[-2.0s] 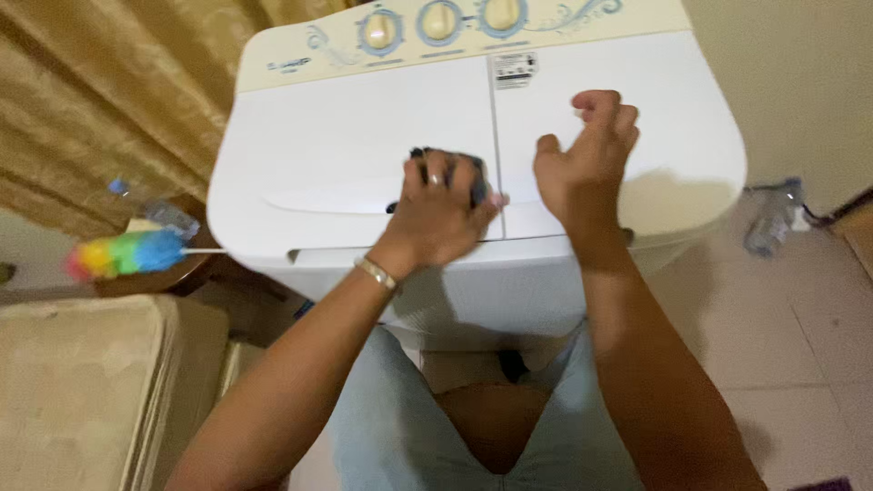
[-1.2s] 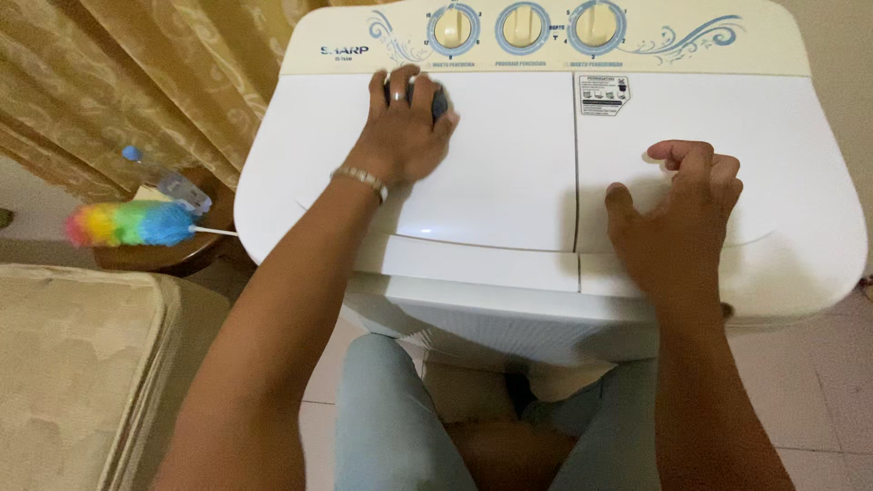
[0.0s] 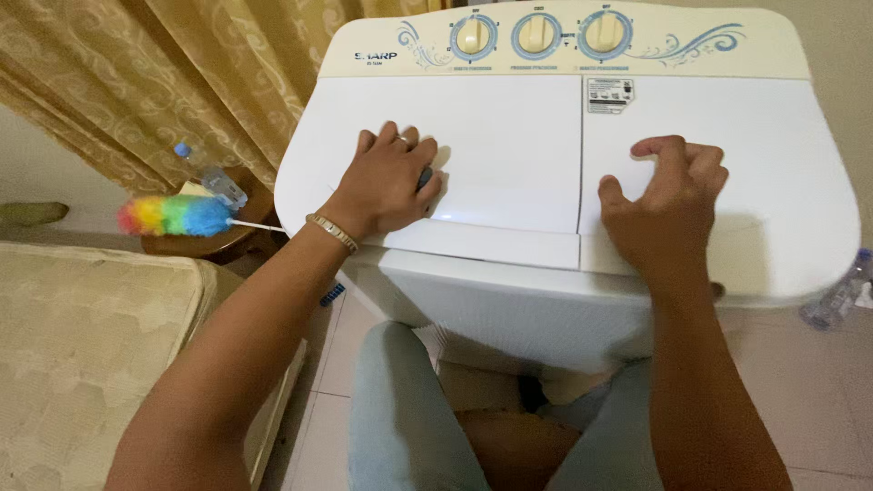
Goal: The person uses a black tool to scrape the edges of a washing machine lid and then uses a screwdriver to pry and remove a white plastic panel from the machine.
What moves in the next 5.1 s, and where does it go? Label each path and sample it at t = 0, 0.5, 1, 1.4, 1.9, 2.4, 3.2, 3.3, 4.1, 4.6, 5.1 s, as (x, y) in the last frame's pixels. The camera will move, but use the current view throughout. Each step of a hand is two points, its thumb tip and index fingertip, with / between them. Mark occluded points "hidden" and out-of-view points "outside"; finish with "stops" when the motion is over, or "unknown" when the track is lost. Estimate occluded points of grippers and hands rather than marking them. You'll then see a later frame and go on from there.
dark gray cleaning cloth: (412, 170) (423, 89) (418, 80) (498, 75) (459, 31) (406, 89) (388, 189) (393, 199) (388, 195) (366, 77) (363, 61)
left hand: (436, 181)/(422, 163) (437, 97)/(432, 85) (441, 108)/(414, 65) (487, 43)/(497, 33) (443, 57)/(440, 69) (324, 79)/(306, 71) (326, 68)/(298, 66) (324, 65)/(297, 62) (331, 71)/(324, 73) (386, 64)/(390, 73) (381, 66)/(362, 58)
right hand: (608, 187)/(637, 158) (593, 186)/(623, 157) (587, 189)/(611, 162) (545, 114)/(574, 78) (449, 46)/(459, 15) (422, 103)/(410, 88) (405, 199)/(378, 186) (411, 206)/(385, 196) (396, 216)/(379, 187) (380, 152)/(387, 40) (573, 52)/outside

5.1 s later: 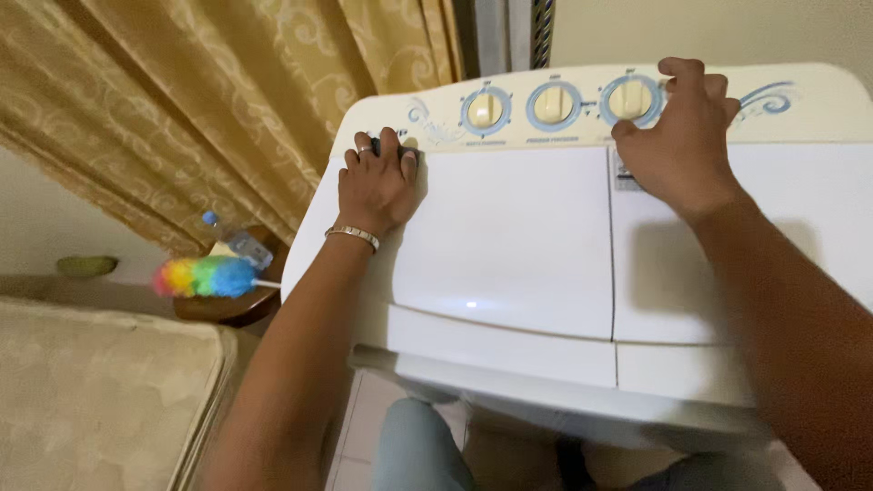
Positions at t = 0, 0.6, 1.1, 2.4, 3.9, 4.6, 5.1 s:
dark gray cleaning cloth: (393, 153) (388, 234) (397, 159) (405, 146) (374, 196) (375, 162) (356, 210)
left hand: (411, 157)/(392, 148) (403, 247)/(388, 223) (416, 176)/(402, 150) (424, 162)/(412, 143) (398, 218)/(386, 194) (396, 174)/(381, 143) (376, 230)/(361, 200)
right hand: (620, 135)/(663, 73) (616, 158)/(664, 94) (590, 163)/(591, 147) (581, 188)/(579, 178) (580, 182)/(582, 172) (580, 185)/(584, 173) (586, 179)/(587, 169)

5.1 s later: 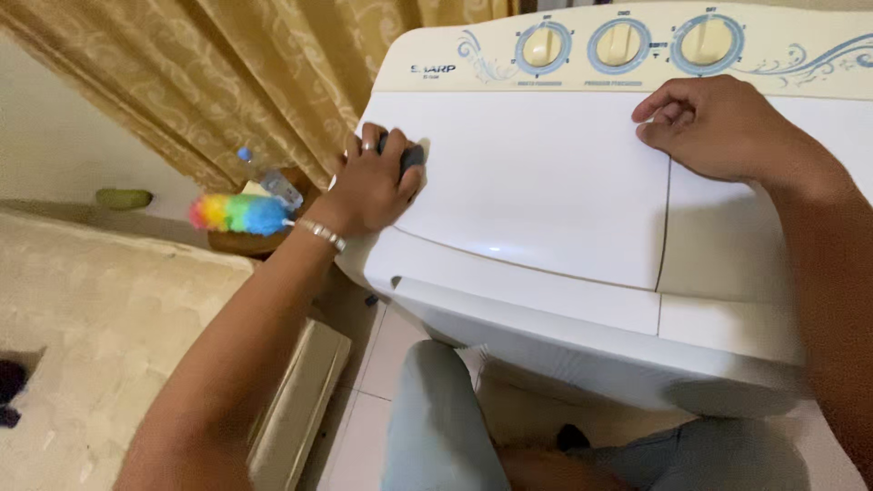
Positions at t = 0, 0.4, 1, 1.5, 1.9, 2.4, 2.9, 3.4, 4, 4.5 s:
dark gray cleaning cloth: (398, 154) (389, 168) (411, 107) (366, 185) (388, 115) (382, 127) (362, 179) (387, 100) (347, 205) (349, 174)
left hand: (418, 176)/(404, 145) (407, 187)/(394, 160) (430, 120)/(412, 93) (383, 205)/(372, 172) (405, 132)/(387, 105) (397, 143)/(382, 115) (376, 197)/(366, 166) (403, 112)/(387, 86) (364, 221)/(345, 188) (370, 179)/(340, 140)

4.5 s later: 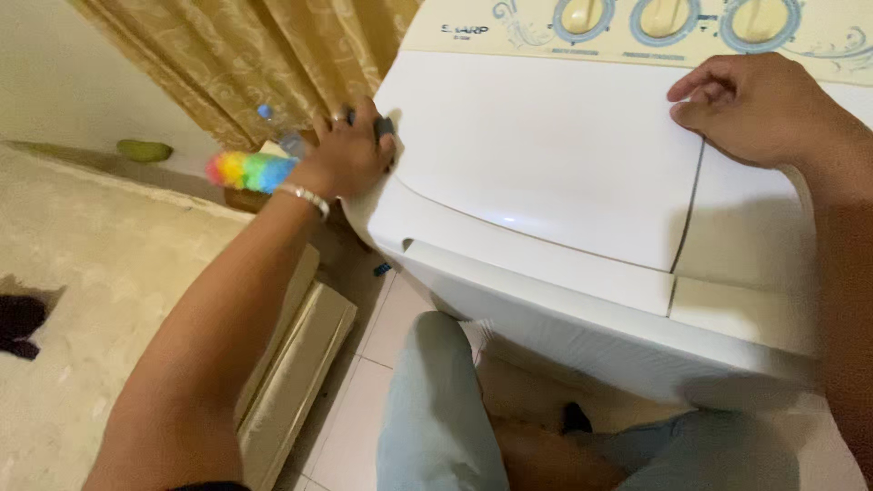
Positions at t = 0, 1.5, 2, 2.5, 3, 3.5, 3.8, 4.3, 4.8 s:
dark gray cleaning cloth: (374, 130) (341, 139) (397, 60) (366, 103) (381, 230) (370, 167) (460, 194) (680, 250) (498, 206)
left hand: (395, 136)/(367, 92) (338, 126)/(336, 133) (398, 45)/(375, 36) (373, 105)/(352, 89) (399, 230)/(357, 225) (391, 180)/(370, 153) (484, 234)/(474, 198) (719, 308)/(740, 267) (538, 245)/(540, 211)

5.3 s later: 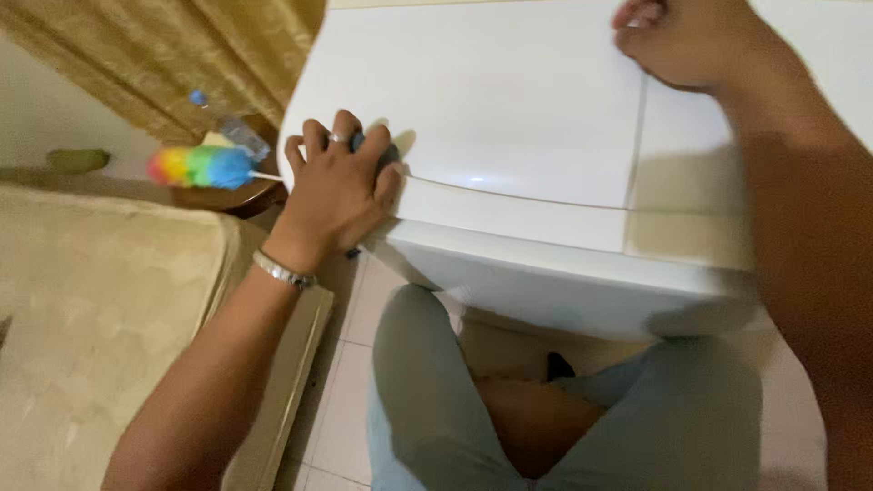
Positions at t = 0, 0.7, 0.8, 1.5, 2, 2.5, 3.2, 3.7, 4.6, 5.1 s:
dark gray cleaning cloth: (363, 145) (672, 170) (682, 169) (377, 130) (358, 35) (557, 4) (699, 157) (812, 132) (754, 205) outside
left hand: (398, 172)/(387, 144) (713, 231)/(726, 175) (718, 230)/(731, 177) (397, 146)/(383, 118) (389, 41)/outside (605, 36)/outside (817, 242)/(796, 171) outside/(872, 137) (528, 138)/(495, 96) (534, 141)/(503, 94)
right hand: (625, 35)/(625, 24) (732, 139)/(722, 123) (750, 144)/(750, 128) (741, 144)/(743, 127) (729, 147)/(733, 128) (708, 150)/(730, 122) (867, 138)/(849, 120) outside (715, 212)/(739, 183) outside

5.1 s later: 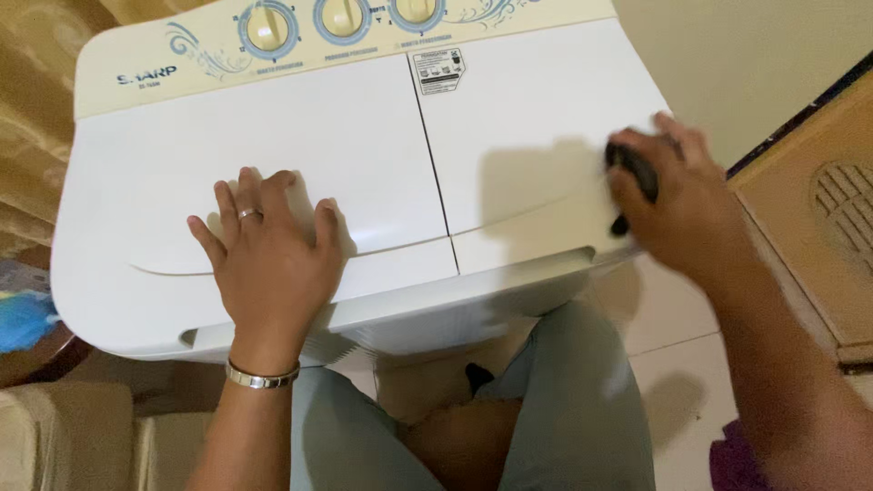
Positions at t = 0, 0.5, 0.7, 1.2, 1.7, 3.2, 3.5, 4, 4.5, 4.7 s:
dark gray cleaning cloth: (632, 172) (580, 50) (618, 116) (617, 204) (533, 200) (688, 124) (638, 41) (434, 48) (485, 162) (594, 94)
right hand: (615, 177)/(627, 137) (571, 62)/(588, 20) (607, 124)/(616, 88) (586, 218)/(596, 175) (499, 215)/(519, 180) (679, 121)/(682, 122) (628, 38)/(642, 44) (427, 63)/(433, 18) (475, 200)/(458, 149) (579, 110)/(591, 59)

